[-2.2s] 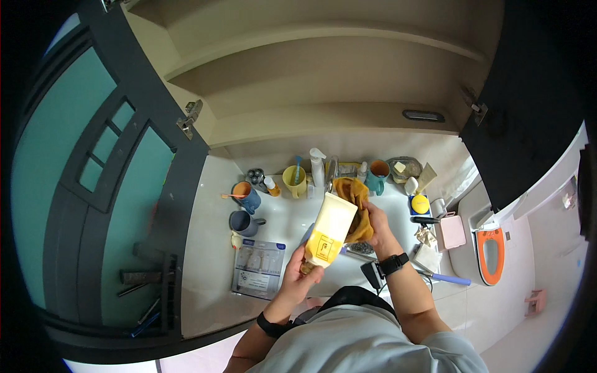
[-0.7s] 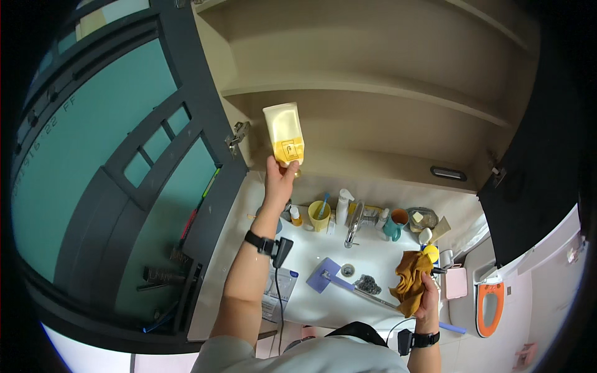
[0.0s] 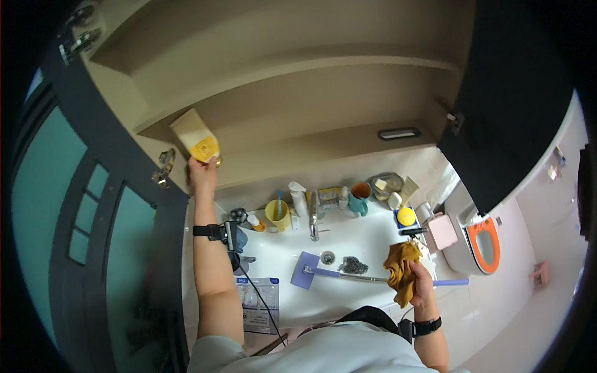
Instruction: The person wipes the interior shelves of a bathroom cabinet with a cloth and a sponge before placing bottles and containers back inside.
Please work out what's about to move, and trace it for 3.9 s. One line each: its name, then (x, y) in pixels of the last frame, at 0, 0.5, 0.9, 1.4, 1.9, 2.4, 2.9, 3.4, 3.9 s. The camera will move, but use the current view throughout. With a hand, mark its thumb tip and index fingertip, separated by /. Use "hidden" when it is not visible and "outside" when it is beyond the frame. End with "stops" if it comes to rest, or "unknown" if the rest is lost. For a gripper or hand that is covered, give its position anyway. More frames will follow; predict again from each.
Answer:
mustard yellow cloth: (401, 270) (401, 273) (402, 273) (372, 265) (348, 286) (326, 295) (313, 301) (300, 306) (294, 311)
left hand: (214, 155)/(202, 151) (212, 155)/(179, 152) (214, 163)/(181, 152) (323, 269)/(307, 243) (343, 287)/(341, 284) (312, 294)/(317, 280) (296, 304)/(303, 289) (280, 311)/(289, 297) (277, 316)/(285, 301)
right hand: (412, 260)/(403, 253) (412, 259)/(403, 256) (414, 260)/(406, 258) (376, 257)/(373, 252) (350, 276)/(346, 264) (358, 213)/(364, 206) (363, 208)/(368, 214) (355, 208)/(354, 197) (345, 193)/(345, 188)

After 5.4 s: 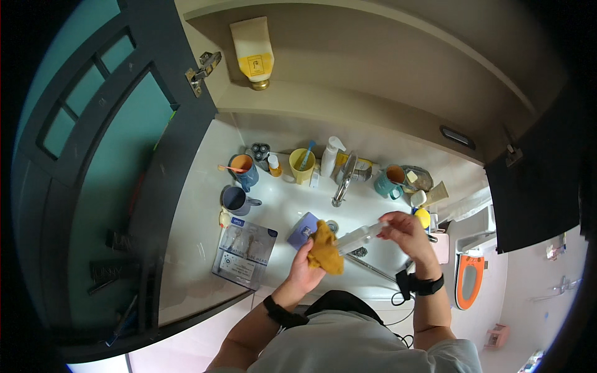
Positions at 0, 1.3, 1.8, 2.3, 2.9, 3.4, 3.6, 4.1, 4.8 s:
mustard yellow cloth: (325, 249) (318, 258) (330, 269) (333, 264) (316, 246) (328, 261) (316, 251) (304, 248) (256, 253)
small clear spray bottle: (359, 237) (369, 236) (365, 245) (357, 251) (349, 253) (349, 243) (342, 233) (400, 132) hidden
left hand: (311, 238)/(326, 230) (317, 253)/(310, 237) (337, 267)/(331, 242) (326, 244)/(338, 236) (326, 238)/(317, 227) (319, 233)/(330, 231) (325, 240)/(318, 229) (307, 246)/(288, 226) (265, 261)/(252, 246)
right hand: (385, 226)/(381, 218) (389, 225)/(395, 214) (385, 236)/(391, 221) (368, 245)/(368, 224) (352, 248)/(359, 242) (357, 237)/(358, 224) (355, 224)/(349, 230) (377, 138)/(406, 109) unknown

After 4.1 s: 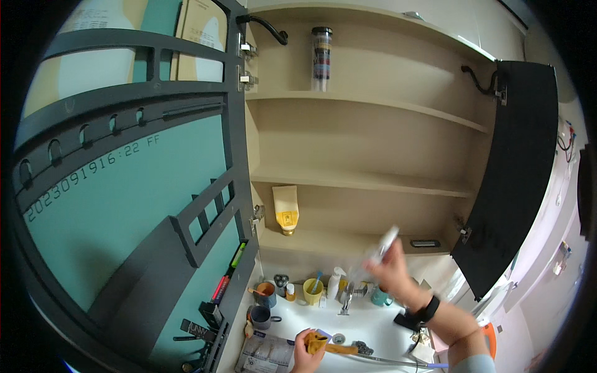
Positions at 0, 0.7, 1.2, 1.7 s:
mustard yellow cloth: (322, 345) (283, 350) (284, 357) (285, 364)
small clear spray bottle: (377, 254) (350, 68) (343, 67) (343, 66)
left hand: (324, 344)/(309, 330) (291, 356)/(281, 345) (297, 358)/(289, 350) (284, 359)/(280, 356)
right hand: (365, 260)/(380, 240) (342, 70)/(357, 61) (335, 81)/(357, 67) (341, 83)/(354, 73)

